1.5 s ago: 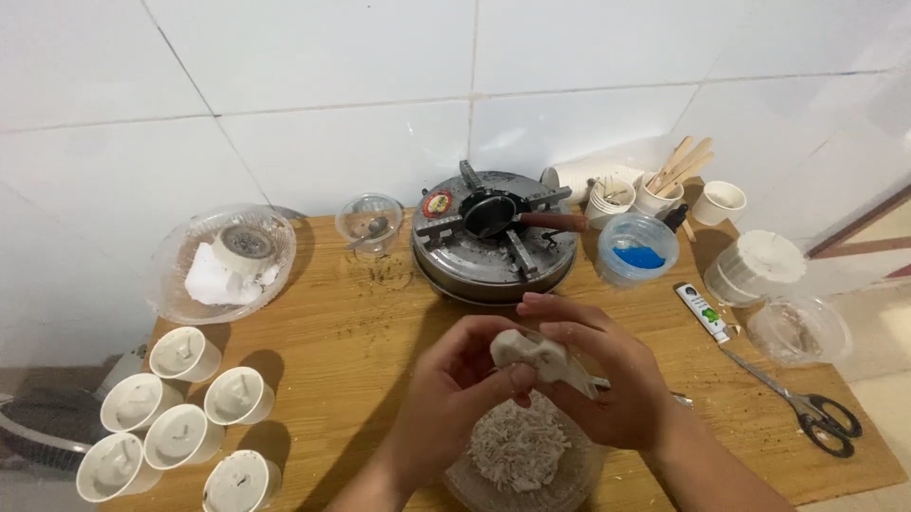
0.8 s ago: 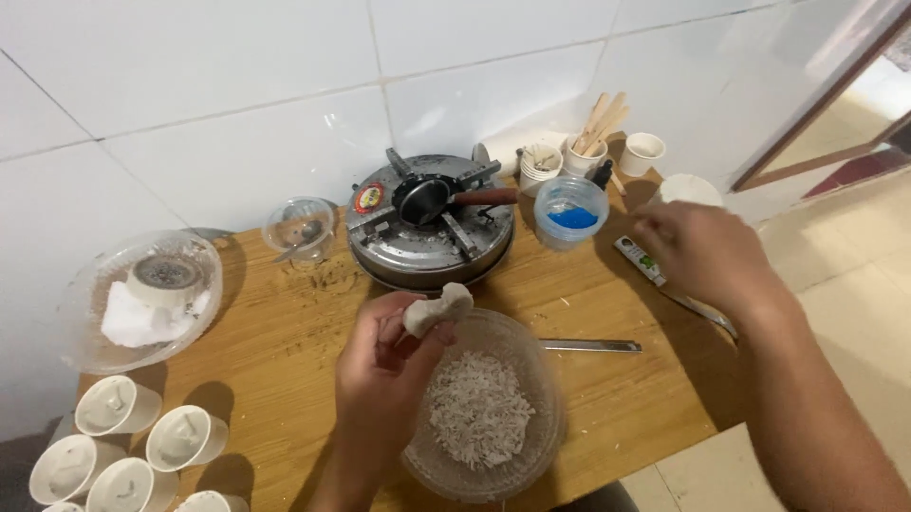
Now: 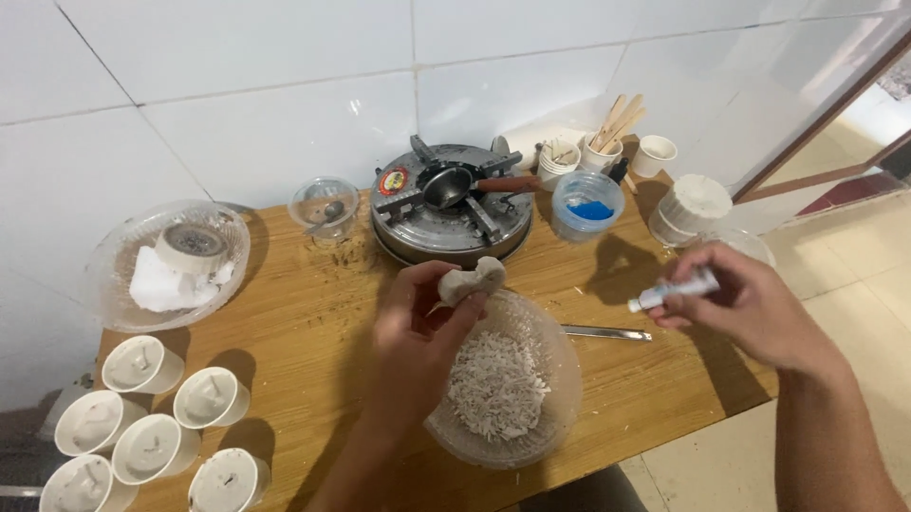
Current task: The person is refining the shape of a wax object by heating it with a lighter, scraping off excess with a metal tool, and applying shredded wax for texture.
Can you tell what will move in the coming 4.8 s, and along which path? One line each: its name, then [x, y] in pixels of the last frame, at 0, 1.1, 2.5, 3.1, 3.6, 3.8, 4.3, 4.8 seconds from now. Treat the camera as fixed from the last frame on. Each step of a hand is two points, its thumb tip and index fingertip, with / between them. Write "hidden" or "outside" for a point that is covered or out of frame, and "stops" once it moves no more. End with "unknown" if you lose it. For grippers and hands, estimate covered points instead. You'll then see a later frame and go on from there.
white wax piece: [471, 282] [493, 295] [483, 276] [487, 277] stops
white lighter with green logo: [673, 290] [604, 333] [535, 325] stops
left hand: [477, 302]/[459, 276] [497, 319]/[480, 283] [474, 299]/[451, 248] [481, 301]/[459, 254] stops
right hand: [679, 304]/[670, 286] [596, 344]/[580, 339] [539, 294]/[535, 344] [542, 289]/[532, 339] stops

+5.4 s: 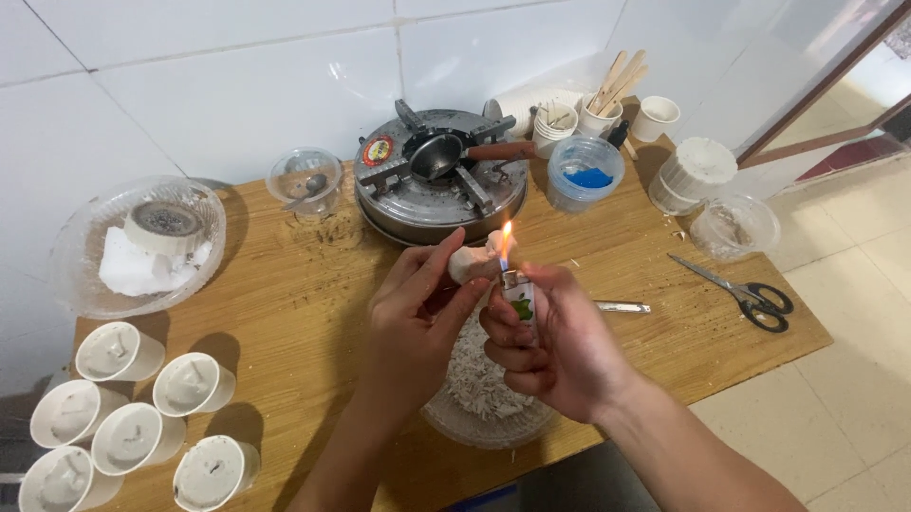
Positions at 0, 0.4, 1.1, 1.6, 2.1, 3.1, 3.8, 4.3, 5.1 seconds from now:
white lighter with green logo: [518, 300] [520, 302] [623, 308] [653, 309] [644, 306] [646, 308] [629, 272] stops
flat metal scraping tool: [616, 306] [616, 306] [616, 306] [616, 306] [616, 306] [616, 306] [616, 306] [610, 311] [675, 271]
left hand: [474, 280]/[454, 230] [476, 282]/[454, 231] [469, 286]/[456, 236] [473, 288]/[464, 247] [475, 288]/[465, 254] [470, 285]/[463, 252] [463, 275]/[456, 246] stops
right hand: [523, 259]/[513, 314] [521, 260]/[511, 315] [630, 300]/[598, 319] [638, 322]/[605, 314] [628, 323]/[593, 320] [623, 322]/[590, 308] [626, 288]/[602, 239] [610, 321]/[601, 300] [656, 313]/[638, 299]

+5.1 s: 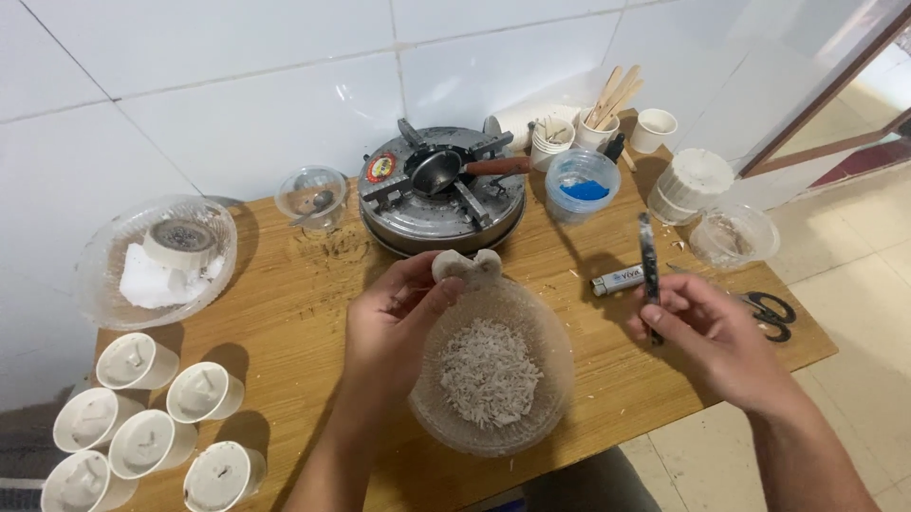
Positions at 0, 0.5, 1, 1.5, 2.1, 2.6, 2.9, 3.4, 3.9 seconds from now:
flat metal scraping tool: [649, 277] [571, 194] [533, 227] [538, 249] [548, 253] [551, 251] [552, 252] [555, 246] [555, 242]
right hand: [652, 320]/[635, 306] [583, 230]/[565, 237] [575, 272]/[552, 283] [574, 289]/[555, 304] [569, 292]/[551, 310] [574, 289]/[554, 308] stops

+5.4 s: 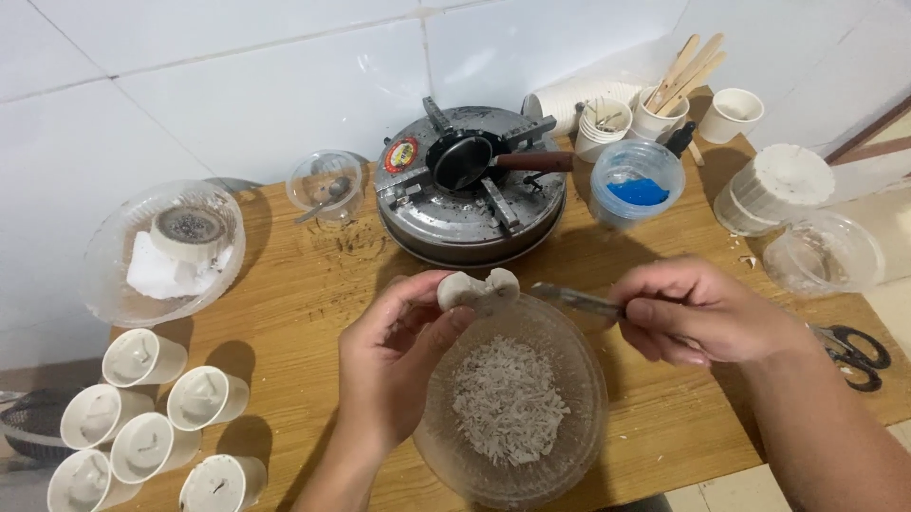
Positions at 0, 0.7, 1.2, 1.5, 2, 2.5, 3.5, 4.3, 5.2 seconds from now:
flat metal scraping tool: [598, 306] [583, 297] stops
right hand: [635, 315]/[607, 327] [597, 313]/[595, 295] stops

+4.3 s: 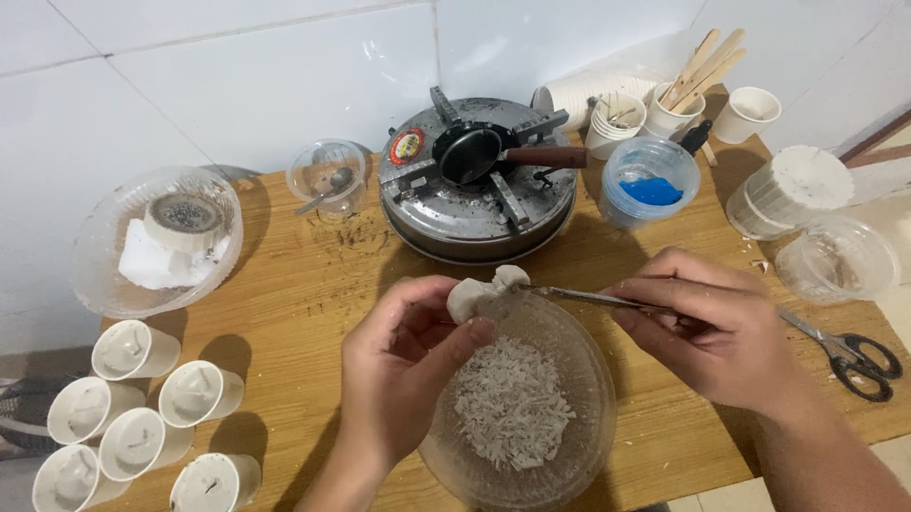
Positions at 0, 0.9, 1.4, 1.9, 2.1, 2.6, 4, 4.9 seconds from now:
flat metal scraping tool: [596, 297] [598, 296] [597, 297] [584, 292] [582, 295] [577, 296] [568, 316] [563, 318]
left hand: [486, 330]/[466, 296] [490, 332]/[468, 295] [487, 332]/[468, 294] [489, 333]/[478, 293] [487, 333]/[475, 291] [488, 327]/[480, 292] [456, 310]/[479, 272] [454, 308]/[473, 265]
right hand: [613, 312]/[607, 296] [616, 314]/[611, 294] [614, 313]/[609, 293] [615, 308]/[599, 279] [615, 310]/[598, 281] [620, 305]/[598, 282] [603, 326]/[588, 296] [605, 331]/[587, 299]

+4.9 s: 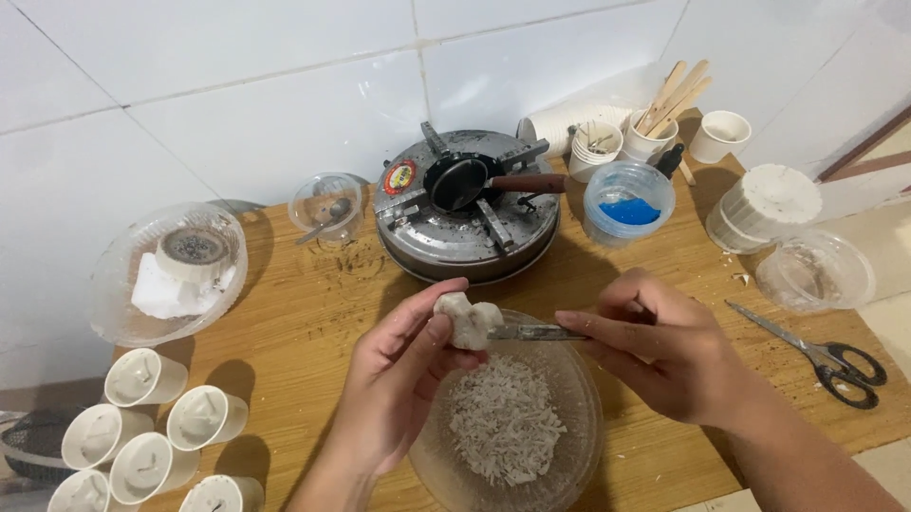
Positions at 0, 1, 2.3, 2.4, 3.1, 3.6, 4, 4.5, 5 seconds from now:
white wax piece: [468, 320] [472, 334] [478, 328] [478, 326] [481, 333] [482, 332] [487, 331] [490, 340] [478, 333]
flat metal scraping tool: [545, 333] [571, 349] [594, 318] [595, 307] [572, 323] [573, 322] [588, 286] stops
left hand: [443, 327]/[461, 286] [446, 336]/[468, 295] [456, 340]/[464, 297] [461, 349]/[460, 297] [478, 357]/[478, 323] [478, 356]/[477, 323] [477, 358]/[476, 329] [483, 360]/[480, 342] [486, 359]/[469, 321]
right hand: [585, 344]/[566, 314] [601, 349]/[576, 340] [613, 325]/[592, 316] [618, 318]/[595, 305] [594, 325]/[584, 325] [592, 324]/[583, 326] [619, 304]/[596, 299] [598, 321]/[571, 310] [592, 319]/[569, 319]

